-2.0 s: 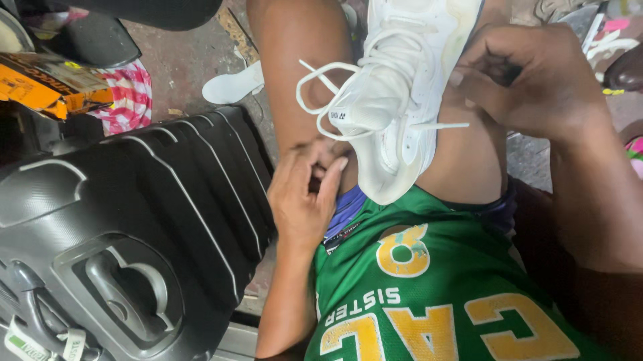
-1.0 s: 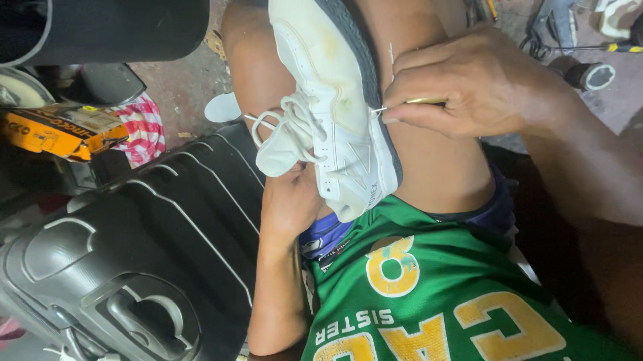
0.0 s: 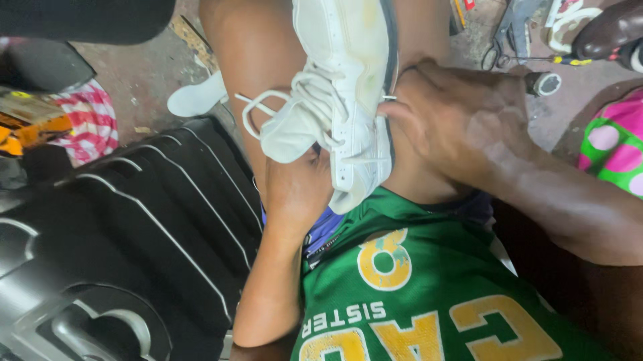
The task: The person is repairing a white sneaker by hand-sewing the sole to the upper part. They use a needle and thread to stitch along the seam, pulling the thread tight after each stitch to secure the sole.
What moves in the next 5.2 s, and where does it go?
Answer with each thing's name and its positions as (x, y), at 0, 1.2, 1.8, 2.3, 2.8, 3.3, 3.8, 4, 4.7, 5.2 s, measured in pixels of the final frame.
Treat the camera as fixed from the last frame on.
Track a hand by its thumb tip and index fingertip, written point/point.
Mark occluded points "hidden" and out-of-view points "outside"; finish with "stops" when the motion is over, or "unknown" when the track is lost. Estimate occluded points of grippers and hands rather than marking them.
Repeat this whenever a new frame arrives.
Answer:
white sneaker: (347, 85) (363, 68) (372, 82) (363, 74) (365, 66) (366, 70) (375, 74) (370, 75) (356, 100) (356, 99)
wooden-handled stitching awl: (394, 98) (434, 128) (415, 99) (463, 120) (445, 108) (450, 74) (453, 117) (448, 131) (444, 124) (433, 116)
white sewing thread: hidden (418, 72) (401, 108) (306, 186) (369, 157) (428, 130) (446, 122) (442, 123) (414, 106) (308, 187)
left hand: (337, 133)/(334, 117) (400, 132)/(406, 117) (370, 139)/(365, 112) (426, 134)/(435, 54) (424, 142)/(412, 64) (441, 134)/(448, 70) (445, 128)/(445, 49) (435, 131)/(429, 66) (349, 174)/(337, 158) (266, 211)/(265, 209)
right hand: (382, 114)/(409, 97) (418, 154)/(443, 118) (404, 107)/(412, 83) (416, 128)/(425, 115) (407, 129)/(398, 115) (421, 71)/(432, 62) (473, 126)/(462, 105) (446, 141)/(436, 105) (379, 161)/(421, 69) (372, 152)/(417, 64)

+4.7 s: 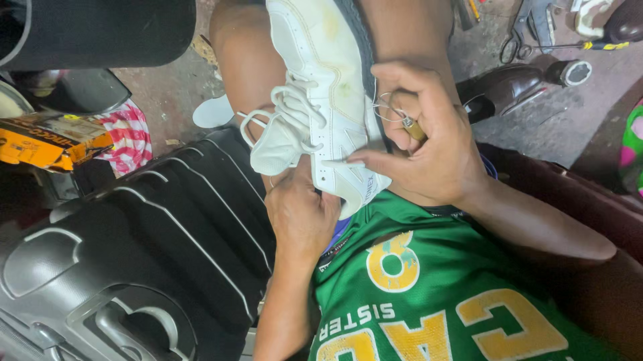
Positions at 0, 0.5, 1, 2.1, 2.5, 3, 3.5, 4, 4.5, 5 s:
wooden-handled stitching awl: (410, 124) (401, 116) (426, 81) (413, 112) (412, 101) (458, 84) (501, 68) (441, 144) (435, 140) (430, 135)
white sewing thread: (382, 108) (290, 190) (376, 107) (370, 98) (375, 109) (381, 121) (387, 131) stops
left hand: (333, 176)/(322, 161) (262, 214)/(262, 212) (338, 165)/(333, 152) (337, 163)/(311, 130) (359, 158)/(345, 130) (355, 164)/(346, 141) (355, 170)/(352, 148) (333, 172)/(330, 138) (338, 169)/(338, 139) (341, 169)/(342, 143)
right hand: (353, 163)/(380, 73) (348, 155)/(378, 68) (425, 115)/(418, 69) (393, 119)/(394, 101) (389, 102)/(396, 111) (359, 128)/(372, 117) (504, 28)/(489, 55) (414, 133)/(392, 117) (412, 127)/(391, 108) (410, 124)/(389, 105)

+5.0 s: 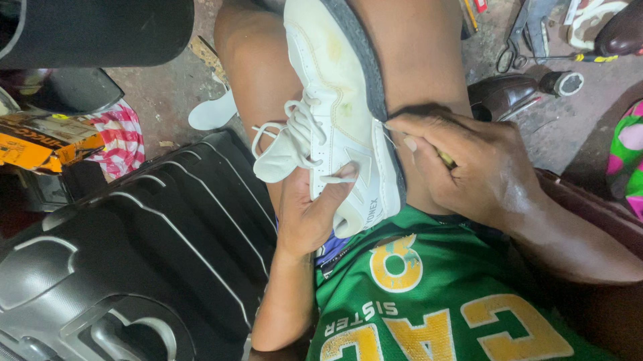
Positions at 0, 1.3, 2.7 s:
white sneaker: (337, 118) (334, 109) (399, 137)
wooden-handled stitching awl: (438, 153) (387, 117) hidden
white sewing thread: (390, 140) (390, 140) (258, 195)
left hand: (347, 181)/(347, 156) (353, 171)/(353, 145) (253, 263)/(221, 253)
right hand: (418, 141)/(398, 122) (410, 124)/(403, 116) (456, 126)/(456, 125)

